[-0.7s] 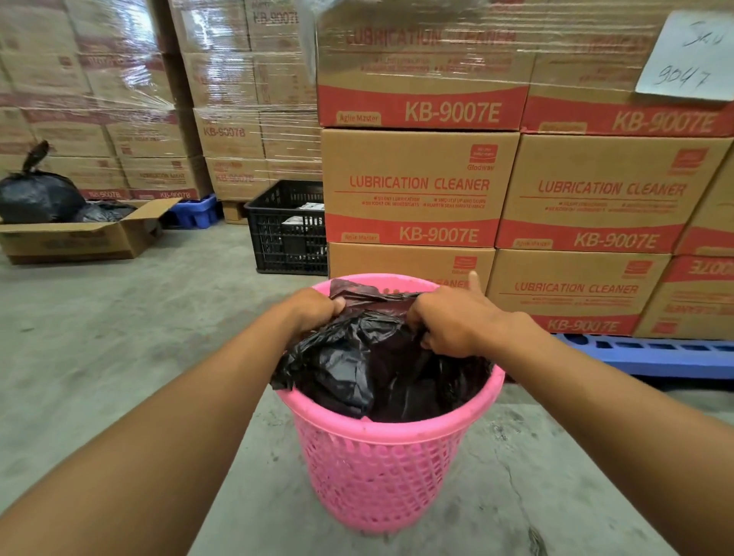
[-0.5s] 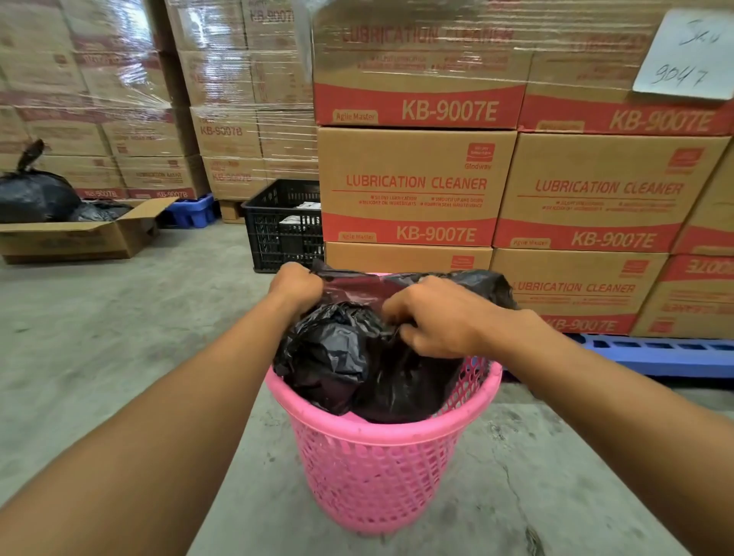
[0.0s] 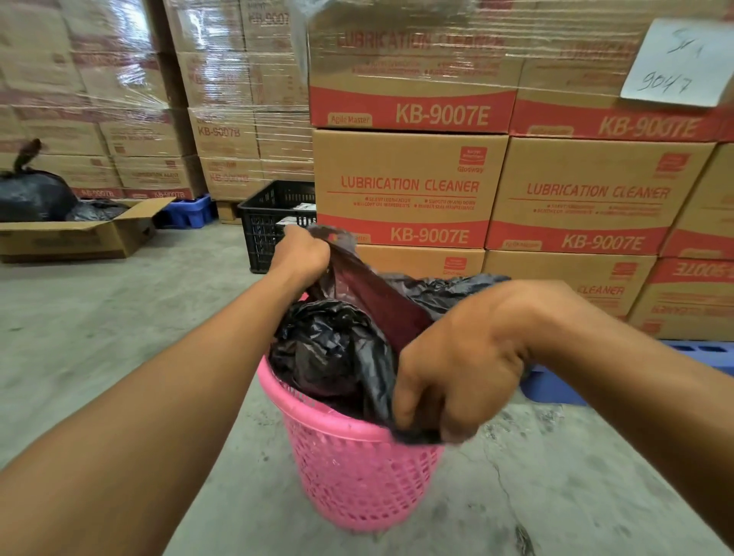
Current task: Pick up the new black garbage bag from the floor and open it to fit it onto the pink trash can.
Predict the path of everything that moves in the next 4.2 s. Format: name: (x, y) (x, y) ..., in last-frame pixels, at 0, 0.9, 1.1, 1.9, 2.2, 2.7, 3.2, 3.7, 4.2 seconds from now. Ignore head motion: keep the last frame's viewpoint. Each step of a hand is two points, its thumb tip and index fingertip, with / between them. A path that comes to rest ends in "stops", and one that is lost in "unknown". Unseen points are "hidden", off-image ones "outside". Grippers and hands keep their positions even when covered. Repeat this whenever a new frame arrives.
black garbage bag: (365, 332) (378, 335) (378, 343) (370, 333) (373, 334) (372, 330) (360, 332) stops
left hand: (316, 247)/(310, 245) (303, 300)/(301, 301) (298, 345)/(293, 313) (309, 279)/(315, 263) (321, 286)/(326, 269) (320, 284)/(325, 294) (281, 303)/(291, 325) (262, 334)/(277, 334) (309, 349)/(319, 315)
right hand: (450, 426)/(449, 445) (454, 326)/(431, 272) (452, 336)/(432, 290) (423, 278)/(424, 267) (438, 279)/(429, 258) (436, 289)/(427, 300) (453, 296)/(434, 329) (452, 336)/(452, 355) (416, 359)/(421, 348)

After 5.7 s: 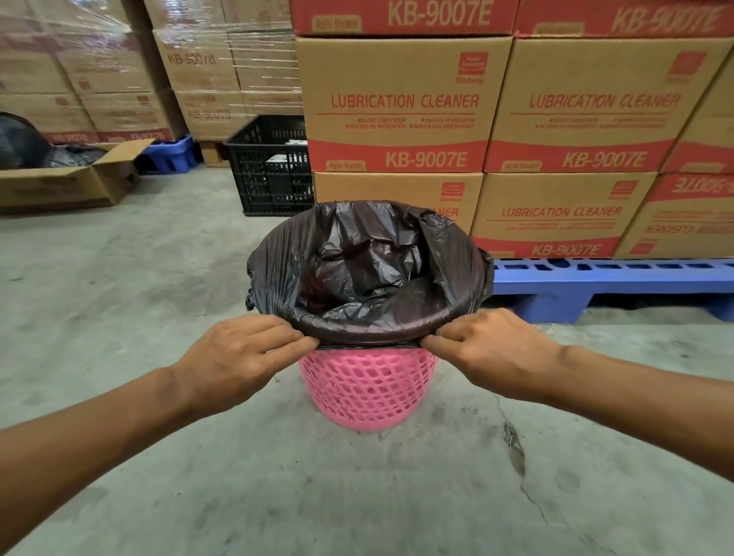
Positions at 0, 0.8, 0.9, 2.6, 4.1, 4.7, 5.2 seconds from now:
black garbage bag: (369, 275) (370, 275) (368, 274) (369, 285) (371, 288) stops
left hand: (287, 343)/(308, 339) (255, 275)/(267, 266) (247, 250)/(245, 246) (277, 309)/(286, 312) (348, 323)/(337, 321) (347, 303)/(332, 288) (320, 337)/(312, 329)
right hand: (466, 353)/(443, 346) (478, 301)/(460, 313) (486, 257)/(472, 264) (454, 316)/(453, 317) (404, 322)/(406, 328) (394, 295)/(386, 279) (418, 318)/(420, 311)

